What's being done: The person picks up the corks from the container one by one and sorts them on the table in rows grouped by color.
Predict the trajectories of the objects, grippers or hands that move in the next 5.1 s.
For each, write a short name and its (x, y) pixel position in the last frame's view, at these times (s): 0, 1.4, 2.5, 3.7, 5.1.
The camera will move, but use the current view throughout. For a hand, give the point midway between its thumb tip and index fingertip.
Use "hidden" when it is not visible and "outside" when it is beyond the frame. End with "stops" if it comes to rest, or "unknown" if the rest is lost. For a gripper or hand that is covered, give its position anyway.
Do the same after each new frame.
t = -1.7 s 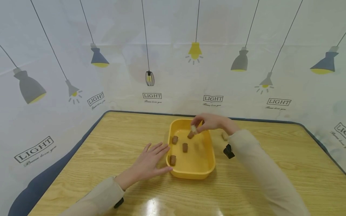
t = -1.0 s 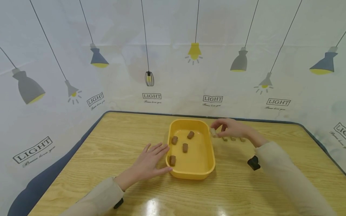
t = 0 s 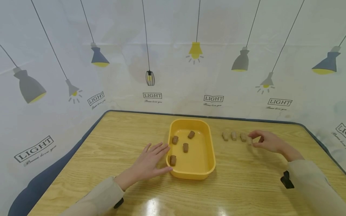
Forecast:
right hand: (246, 138) (249, 135) (221, 123) (179, 121) (184, 145)

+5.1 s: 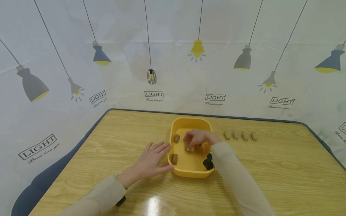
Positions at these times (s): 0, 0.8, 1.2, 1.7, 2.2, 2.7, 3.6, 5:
dark brown cork: (187, 146) (186, 143) (185, 135) (192, 129) (202, 131) (214, 133) (226, 145) (230, 148)
right hand: (186, 143) (186, 141) (185, 134) (191, 130) (200, 130) (211, 131) (224, 143) (227, 145)

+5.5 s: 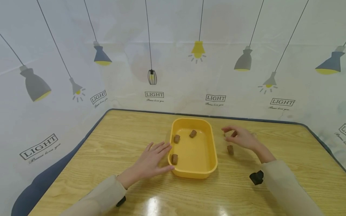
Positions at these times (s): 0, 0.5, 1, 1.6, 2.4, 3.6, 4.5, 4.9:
dark brown cork: (193, 134) (193, 134) (193, 134) (193, 134) (193, 134) (192, 134) (190, 132) (189, 127)
right hand: (221, 132) (206, 127) (196, 122) (188, 118) (186, 124) (190, 133) (188, 131) (187, 127)

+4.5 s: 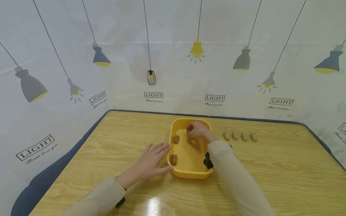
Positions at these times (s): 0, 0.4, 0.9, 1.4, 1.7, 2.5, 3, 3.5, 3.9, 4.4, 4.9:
dark brown cork: (189, 132) (188, 127) (196, 130) (205, 132) (214, 133) (238, 145) (239, 150) stops
right hand: (187, 131) (186, 127) (193, 129) (202, 131) (210, 132) (234, 143) (234, 146) (234, 146) (235, 140) (221, 125) (199, 117)

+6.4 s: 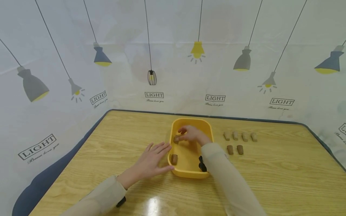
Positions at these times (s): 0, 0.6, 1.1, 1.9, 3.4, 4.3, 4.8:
dark brown cork: (176, 139) (176, 139) (181, 135) (190, 127) (222, 138) (246, 150) (250, 151)
right hand: (178, 134) (177, 137) (181, 134) (189, 127) (220, 137) (241, 147) (246, 147)

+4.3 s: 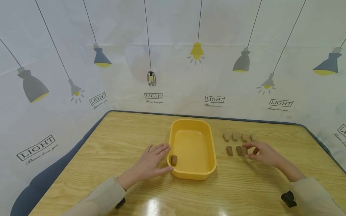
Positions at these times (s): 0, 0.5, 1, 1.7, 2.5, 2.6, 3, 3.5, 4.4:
right hand: (241, 148) (246, 148) (245, 148) (245, 148) (222, 129) (217, 128) (196, 123) (180, 132) (178, 153)

